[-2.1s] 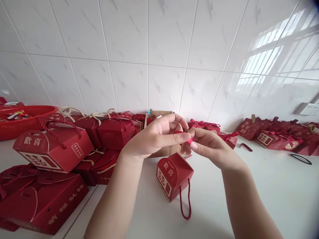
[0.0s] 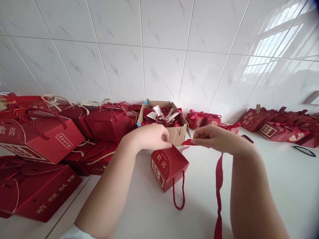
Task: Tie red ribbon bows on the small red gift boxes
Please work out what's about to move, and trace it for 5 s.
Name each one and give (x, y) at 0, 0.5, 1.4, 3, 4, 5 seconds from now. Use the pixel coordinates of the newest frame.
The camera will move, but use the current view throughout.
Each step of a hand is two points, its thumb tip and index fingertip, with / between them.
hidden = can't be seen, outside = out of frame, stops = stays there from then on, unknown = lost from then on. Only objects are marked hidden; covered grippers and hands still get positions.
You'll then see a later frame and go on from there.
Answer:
red satin ribbon: (219, 169) (212, 169) (194, 172) (182, 171) (179, 172) (176, 173)
left hand: (173, 146)/(167, 146) (176, 154)/(169, 154) (177, 150)/(170, 154) (151, 151)/(156, 153) (147, 149)/(155, 153) (150, 150)/(159, 148)
right hand: (189, 142)/(201, 147) (185, 145)/(198, 146) (177, 146)/(180, 149) (166, 146)/(170, 153) (161, 151)/(171, 158) (158, 150)/(162, 159)

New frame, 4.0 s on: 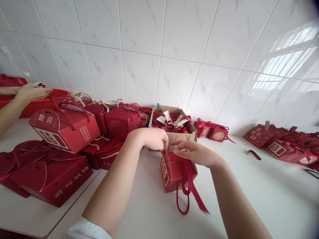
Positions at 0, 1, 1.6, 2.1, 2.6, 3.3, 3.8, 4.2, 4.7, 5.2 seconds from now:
red satin ribbon: (189, 175) (186, 177) (181, 180) (171, 154) (181, 157) (180, 157) (180, 156) (180, 156) (179, 154) (181, 153)
left hand: (160, 150)/(166, 155) (163, 151)/(170, 150) (170, 146)/(177, 138) (149, 96)/(146, 89) (154, 149)/(159, 150) (164, 158)/(162, 155) (165, 157)/(157, 154) (165, 160)/(158, 158) (173, 142)/(174, 136) (172, 114)/(174, 115)
right hand: (173, 153)/(181, 161) (170, 152)/(173, 161) (182, 149)/(180, 152) unknown

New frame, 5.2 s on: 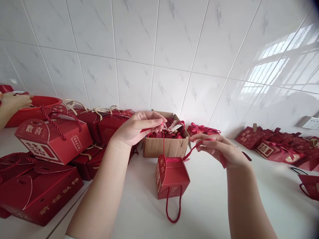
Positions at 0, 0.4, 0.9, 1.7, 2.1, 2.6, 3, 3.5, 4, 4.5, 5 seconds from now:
small red gift box with rope handle: (172, 177) (172, 177) (172, 177) (172, 177) (170, 184) (174, 182) stops
red satin ribbon: (173, 159) (173, 159) (176, 159) (177, 159) (176, 162) (179, 160) (179, 160) (180, 160) (180, 160) (193, 139) (193, 138)
left hand: (164, 122)/(165, 123) (161, 109)/(170, 118) (175, 121)/(169, 117) (175, 114)/(172, 113) (171, 113)/(164, 111) (174, 115)/(171, 110) (175, 114)/(173, 108) (176, 116)/(177, 105) (181, 120)/(178, 109) (192, 133)/(186, 122) (192, 133)/(188, 125)
right hand: (203, 142)/(212, 154) (221, 124)/(204, 132) (217, 125)/(203, 120) (211, 130)/(204, 120) (216, 129)/(214, 121) (211, 129)/(211, 120) (213, 129)/(209, 119) (211, 130)/(208, 119) (210, 129)/(207, 120) (192, 135)/(188, 135) (195, 130)/(188, 130)

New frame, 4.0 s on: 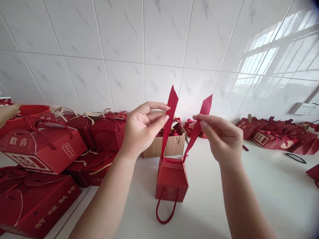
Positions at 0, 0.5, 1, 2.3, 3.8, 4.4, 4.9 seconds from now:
red satin ribbon: (173, 159) (186, 136) (185, 135) (176, 144) (174, 169) (173, 170) (175, 172)
left hand: (172, 118)/(168, 108) (185, 130)/(178, 120) (184, 130)/(180, 123) (146, 136)/(152, 127) (164, 166)/(151, 172) (165, 167)/(154, 174) (167, 171)/(155, 177)
right hand: (202, 124)/(199, 116) (184, 132)/(181, 132) (187, 127)/(180, 128) (209, 144)/(206, 148) (185, 166)/(197, 176) (192, 172)/(192, 179) (192, 172)/(189, 182)

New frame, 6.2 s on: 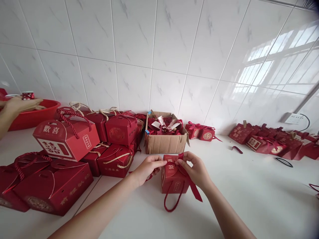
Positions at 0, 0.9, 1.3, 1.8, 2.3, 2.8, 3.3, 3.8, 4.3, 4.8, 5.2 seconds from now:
small red gift box with rope handle: (175, 175) (175, 176) (176, 177) (177, 175) (179, 178) (179, 180) (178, 179) (178, 180) (175, 189) stops
red satin ribbon: (178, 163) (178, 163) (177, 161) (181, 158) (180, 157) (178, 159) (179, 159) (179, 162) (177, 170) stops
left hand: (170, 161)/(161, 166) (170, 162)/(161, 168) (166, 153)/(159, 161) (187, 147)/(188, 148) (176, 156)/(175, 159) (175, 162)/(173, 164) (171, 159)/(174, 164) (174, 163)/(175, 163) (176, 167)/(177, 169) (176, 168)/(178, 171) (175, 167)/(178, 172)
right hand: (179, 159)/(178, 161) (179, 161)/(180, 156) (178, 160)/(176, 164) (178, 160)/(179, 168) (179, 158)/(180, 165) (178, 160)/(175, 159) (179, 161)/(178, 165) (178, 160)/(176, 168) (182, 163)/(180, 162) (188, 161)/(186, 160) (185, 167)/(177, 166)

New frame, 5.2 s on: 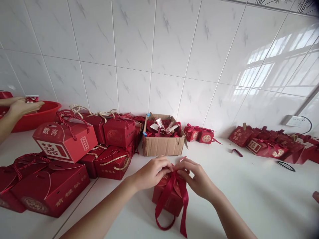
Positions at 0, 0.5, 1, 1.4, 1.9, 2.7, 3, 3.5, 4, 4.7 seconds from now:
left hand: (170, 169)/(173, 175) (168, 164)/(172, 168) (170, 165)/(174, 172) (164, 174)/(168, 177) (165, 173)/(167, 173) (168, 166)/(163, 172) (174, 171)/(163, 172) (176, 169)/(164, 175) (177, 176)/(162, 172) (178, 172)/(164, 174)
right hand: (180, 170)/(173, 169) (178, 177)/(166, 180) (179, 177)/(167, 180) (179, 177)/(167, 180) (180, 176)/(167, 180) (184, 175)/(170, 179) (181, 171)/(178, 165) (180, 168)/(180, 172) (182, 167)/(184, 172) (180, 170)/(182, 173)

